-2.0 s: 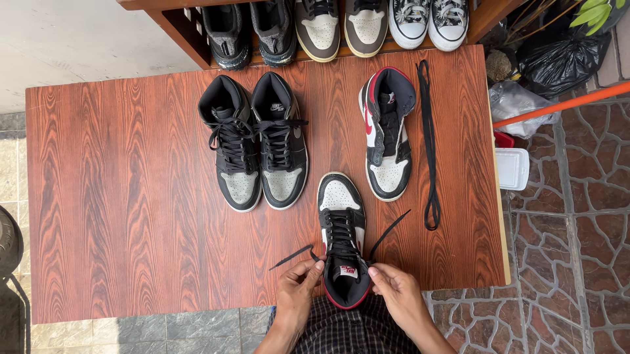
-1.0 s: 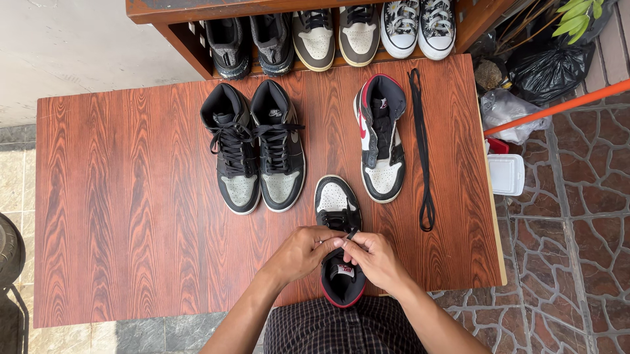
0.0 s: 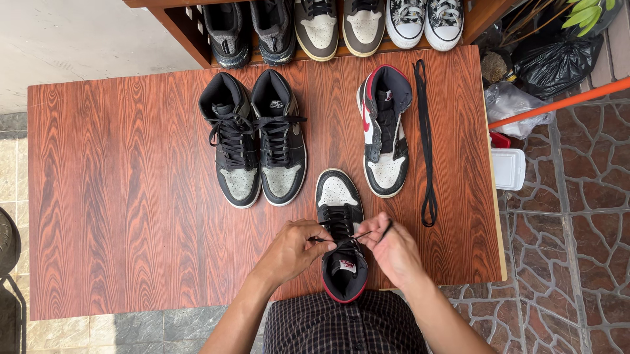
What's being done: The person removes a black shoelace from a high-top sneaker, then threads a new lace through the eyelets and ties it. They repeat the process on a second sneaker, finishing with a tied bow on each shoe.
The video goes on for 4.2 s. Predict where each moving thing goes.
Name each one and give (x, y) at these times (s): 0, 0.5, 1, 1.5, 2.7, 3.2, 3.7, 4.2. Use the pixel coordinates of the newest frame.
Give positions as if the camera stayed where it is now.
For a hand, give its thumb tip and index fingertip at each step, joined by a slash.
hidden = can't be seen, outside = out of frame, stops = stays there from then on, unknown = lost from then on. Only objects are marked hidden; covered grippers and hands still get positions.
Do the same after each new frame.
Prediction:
left hand: (333, 247)/(329, 242) (280, 252)/(277, 250) (329, 244)/(327, 246) (326, 230)/(333, 231) (321, 234)/(326, 239) (323, 235)/(326, 239) (324, 236)/(328, 239) (329, 240)/(334, 242)
right hand: (386, 216)/(371, 225) (387, 246)/(381, 253) (357, 249)/(356, 249) (358, 236)/(355, 239) (367, 240)/(365, 244) (373, 241)/(372, 250) (356, 245)/(351, 247) (362, 250)/(358, 250)

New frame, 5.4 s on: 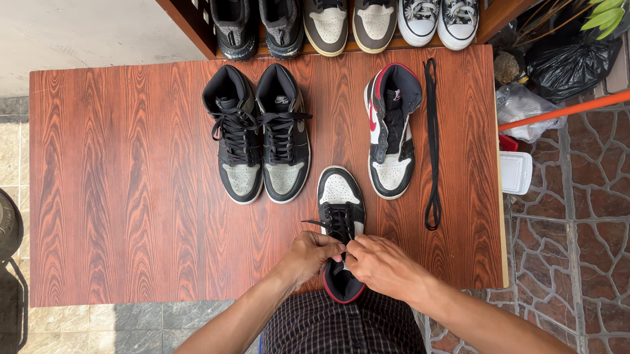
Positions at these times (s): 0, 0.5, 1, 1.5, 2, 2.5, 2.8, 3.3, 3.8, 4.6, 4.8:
left hand: (341, 247)/(343, 253) (346, 263)/(346, 265) (324, 248)/(324, 245) (328, 235)/(324, 241) (332, 231)/(337, 234) (323, 230)/(323, 234) (336, 241)/(332, 242) (329, 259)/(329, 255) (345, 245)/(348, 248) (350, 257)/(351, 252) (348, 252)/(345, 248)
right hand: (357, 266)/(358, 265) (355, 257)/(352, 255) (373, 247)/(389, 268) (355, 239)/(353, 242) (363, 240)/(361, 247) (362, 259)/(361, 255) (370, 262)/(362, 255) (359, 259)/(360, 256) (353, 260)/(358, 256) (352, 246)/(354, 245) (354, 242)/(357, 248)

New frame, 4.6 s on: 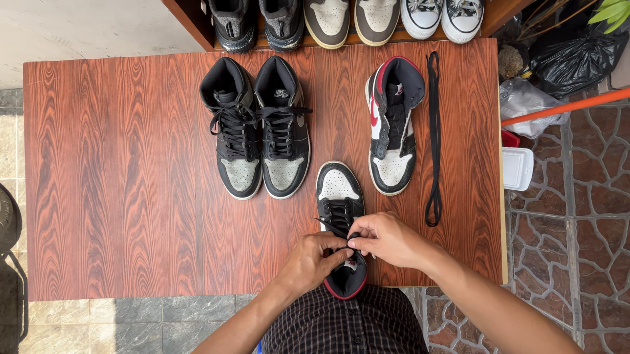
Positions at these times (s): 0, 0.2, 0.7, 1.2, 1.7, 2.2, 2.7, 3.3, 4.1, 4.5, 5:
left hand: (350, 254)/(351, 249) (348, 250)/(345, 245) (325, 242)/(313, 266) (329, 232)/(323, 240) (328, 223)/(336, 228) (328, 232)/(333, 234) (324, 249)/(319, 247) (339, 248)/(344, 248) (347, 251)/(343, 253) (345, 247)/(338, 251) (341, 251)/(335, 250)
right hand: (352, 243)/(354, 243) (354, 239)/(357, 245) (362, 249)/(363, 250) (351, 240)/(350, 243) (352, 236)/(346, 237) (361, 251)/(360, 251) (354, 258)/(359, 256) (355, 257)/(351, 255) (362, 246)/(350, 220) (353, 247)/(359, 241) (349, 246)/(345, 242)

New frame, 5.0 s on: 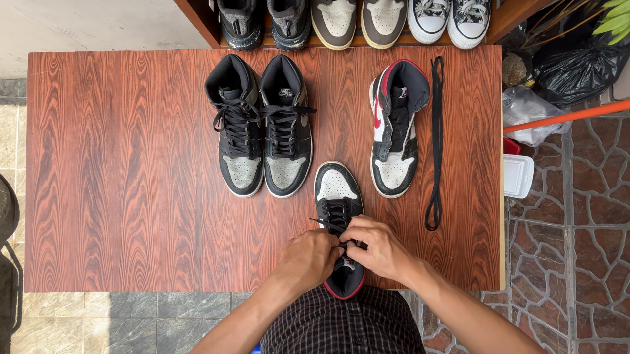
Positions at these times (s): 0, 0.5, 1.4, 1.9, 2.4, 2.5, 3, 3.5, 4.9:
left hand: (341, 250)/(334, 249) (339, 250)/(337, 248) (338, 252)/(338, 242) (324, 251)/(317, 244) (321, 251)/(315, 247) (321, 251)/(315, 246) (324, 249)/(324, 251) (323, 244)/(314, 241) (303, 248)/(298, 236)
right hand: (349, 245)/(344, 241) (350, 255)/(354, 252) (345, 255)/(346, 250) (362, 247)/(361, 243) (365, 247)/(367, 244) (367, 249)/(368, 246) (357, 248)/(358, 240) (356, 245)/(360, 237) (364, 248)/(365, 236)

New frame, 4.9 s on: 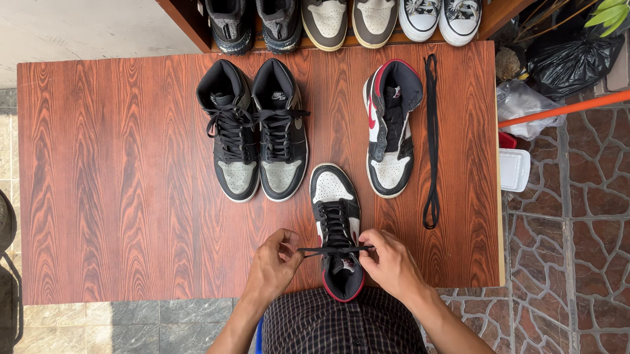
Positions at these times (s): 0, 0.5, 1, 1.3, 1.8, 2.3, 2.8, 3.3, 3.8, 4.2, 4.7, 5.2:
black, white and red high-top sneaker: (338, 231) (338, 231) (338, 231) (338, 231) (338, 231) (338, 231) (338, 231) (338, 231) (338, 234) (338, 234) (344, 236) (343, 243)
black shoelace: (337, 245) (343, 247) (346, 248) (343, 244) (336, 244) (334, 246) (334, 246) (334, 266) stops
left hand: (301, 252)/(297, 240) (344, 262)/(345, 241) (335, 263)/(338, 253) (332, 259)/(335, 243) (306, 247)/(309, 251) (300, 254)/(303, 254) (294, 251)/(298, 255) (289, 249)/(285, 230) (335, 277)/(313, 260) (338, 266)/(338, 261) (337, 270)/(340, 261) (332, 267)/(331, 255)
right hand: (362, 250)/(363, 239) (360, 253)/(361, 239) (364, 256)/(363, 246) (366, 254)/(365, 240) (364, 254)/(364, 244) (364, 254)/(364, 245) (365, 253)/(365, 246) (386, 241)/(376, 229) (352, 277)/(358, 236) (352, 273)/(355, 240) (355, 269)/(357, 261) (351, 264)/(351, 268)

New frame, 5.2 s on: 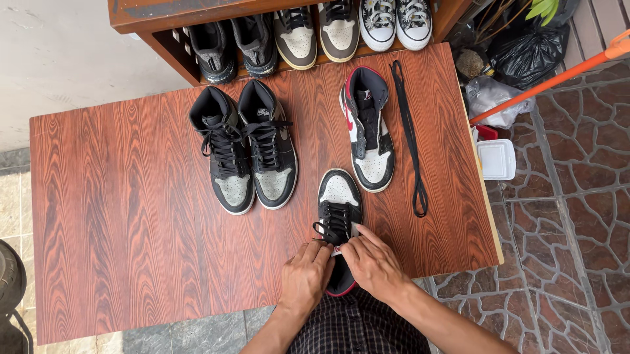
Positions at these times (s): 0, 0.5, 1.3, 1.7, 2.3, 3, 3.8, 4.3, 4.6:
black, white and red high-top sneaker: (340, 231) (332, 238) (327, 249) (328, 248) (330, 249) (333, 248) (340, 243) (339, 239) (331, 228)
left hand: (333, 257)/(330, 245) (311, 266)/(308, 250) (304, 252)/(293, 253) (304, 233)/(300, 245) (310, 231)/(305, 243) (336, 240)/(333, 239) (329, 235)/(327, 211) (325, 231)/(324, 222) (324, 216)/(322, 211)
right hand: (351, 251)/(351, 255) (341, 252)/(342, 245) (331, 284)/(338, 229) (329, 274)/(338, 233) (330, 272)/(341, 232) (326, 279)/(354, 242) (339, 233)/(335, 225) (341, 228)/(339, 224) (368, 208)/(371, 189)

